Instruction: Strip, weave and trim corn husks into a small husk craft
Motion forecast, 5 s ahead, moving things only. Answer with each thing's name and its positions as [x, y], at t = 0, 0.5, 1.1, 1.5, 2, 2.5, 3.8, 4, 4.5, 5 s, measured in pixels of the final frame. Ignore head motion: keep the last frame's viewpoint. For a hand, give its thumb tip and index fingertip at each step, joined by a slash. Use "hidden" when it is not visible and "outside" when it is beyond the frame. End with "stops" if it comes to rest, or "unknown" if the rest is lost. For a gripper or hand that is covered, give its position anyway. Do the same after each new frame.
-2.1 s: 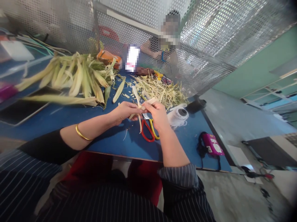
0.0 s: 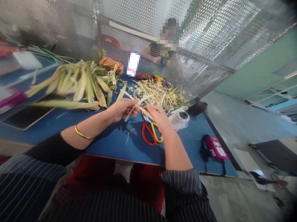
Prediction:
woven corn husk strip craft: [137, 105] [141, 114] [143, 116] [144, 120] [138, 103] [138, 105] [140, 113] [140, 114] [143, 117] [137, 105]
left hand: [141, 101]/[140, 107] [145, 114]/[143, 118] [148, 117]/[142, 123] [147, 123]/[141, 128] [141, 105]/[142, 105] [139, 107]/[139, 105] [146, 116]/[137, 120] [145, 115]/[140, 120] [144, 121]/[139, 127] [140, 103]/[141, 107]
right hand: [145, 105]/[142, 111] [148, 104]/[147, 109] [145, 105]/[145, 111] [141, 107]/[143, 113] [136, 111]/[140, 116] [136, 114]/[138, 121] [145, 105]/[144, 108] [149, 103]/[147, 105] [141, 107]/[140, 113] [148, 104]/[145, 110]

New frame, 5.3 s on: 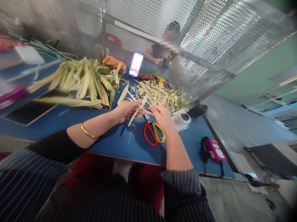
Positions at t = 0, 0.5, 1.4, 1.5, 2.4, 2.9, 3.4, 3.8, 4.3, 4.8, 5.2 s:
woven corn husk strip craft: [141, 106] [143, 104] [143, 104] [142, 105] [143, 107] [139, 103] [140, 108] [144, 112] [142, 107] [141, 106] [140, 105]
left hand: [144, 103]/[144, 109] [143, 103]/[146, 104] [144, 104]/[145, 107] [143, 104]/[145, 107] [145, 106]/[147, 111] [142, 100]/[143, 103] [145, 109]/[143, 112] [144, 113]/[139, 121] [142, 108]/[143, 109] [143, 107]/[143, 108] [145, 110]/[144, 110]
right hand: [149, 107]/[148, 112] [145, 109]/[141, 111] [147, 108]/[143, 110] [147, 109]/[144, 110] [143, 110]/[143, 114] [149, 107]/[147, 105] [162, 102]/[153, 103] [151, 107]/[151, 109] [147, 111]/[145, 112] [144, 113]/[141, 113] [135, 116]/[132, 116]

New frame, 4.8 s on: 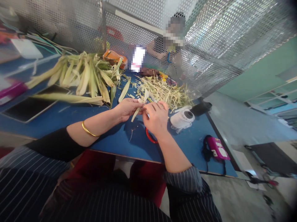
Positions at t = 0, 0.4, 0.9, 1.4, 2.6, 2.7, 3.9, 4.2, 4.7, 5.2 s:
left hand: [145, 104]/[145, 105] [148, 108]/[147, 107] [150, 109]/[149, 111] [145, 102]/[144, 102] [146, 104]/[145, 105] [147, 104]/[145, 105] [146, 106]/[142, 103] [146, 106]/[142, 104] [147, 106]/[143, 104] [147, 108]/[146, 107]
right hand: [146, 110]/[143, 110] [137, 114]/[134, 114] [149, 105]/[149, 110] [146, 108]/[140, 106] [146, 107]/[146, 108] [145, 107]/[145, 110] [146, 105]/[146, 104] [148, 105]/[145, 104] [148, 107]/[148, 110] [148, 108]/[148, 111]

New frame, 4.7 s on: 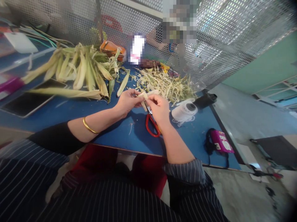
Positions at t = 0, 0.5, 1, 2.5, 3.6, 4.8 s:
woven corn husk strip craft: [144, 96] [145, 98] [145, 99] [148, 110] [141, 94] [142, 95]
left hand: [146, 98]/[142, 97] [146, 101]/[145, 99] [144, 101]/[144, 101] [154, 113]/[149, 116] [147, 96]/[144, 99] [146, 95]/[142, 99]
right hand: [147, 99]/[147, 103] [147, 101]/[147, 104] [147, 101]/[149, 101] [153, 93]/[151, 96] [139, 101]/[138, 109] [151, 93]/[149, 100]

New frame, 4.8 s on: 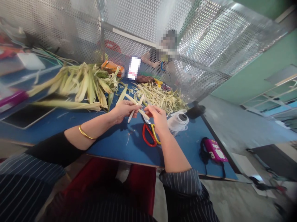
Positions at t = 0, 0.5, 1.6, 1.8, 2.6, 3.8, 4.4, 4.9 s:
woven corn husk strip craft: [139, 107] [144, 115] [143, 119] [143, 121] [140, 106] [137, 106] stops
left hand: [143, 107]/[139, 110] [146, 115]/[142, 119] [149, 121]/[146, 126] [148, 124]/[143, 129] [142, 107]/[142, 107] [140, 104]/[137, 107] [140, 106]/[137, 108] [138, 101]/[138, 104]
right hand: [147, 105]/[145, 111] [147, 107]/[147, 111] [142, 111]/[143, 115] [143, 111]/[142, 113] [137, 112]/[137, 118] [140, 111]/[142, 118] [137, 113]/[139, 121] [139, 111]/[138, 118]

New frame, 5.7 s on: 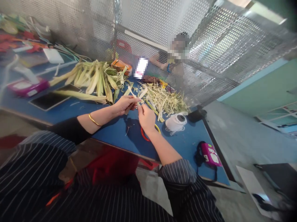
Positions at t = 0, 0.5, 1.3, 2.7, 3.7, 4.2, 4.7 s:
woven corn husk strip craft: [138, 101] [137, 102] [138, 109] [138, 111] [136, 101] [140, 97] [139, 97]
left hand: [142, 99]/[137, 102] [139, 101]/[137, 103] [142, 110]/[140, 114] [143, 110]/[141, 114] [139, 103]/[138, 101] [134, 86]/[142, 94] [138, 93]/[143, 100]
right hand: [139, 106]/[139, 112] [136, 107]/[136, 114] [142, 104]/[141, 107] [142, 105]/[142, 109] [135, 110]/[136, 116] [147, 102]/[145, 107] [147, 103]/[145, 106]

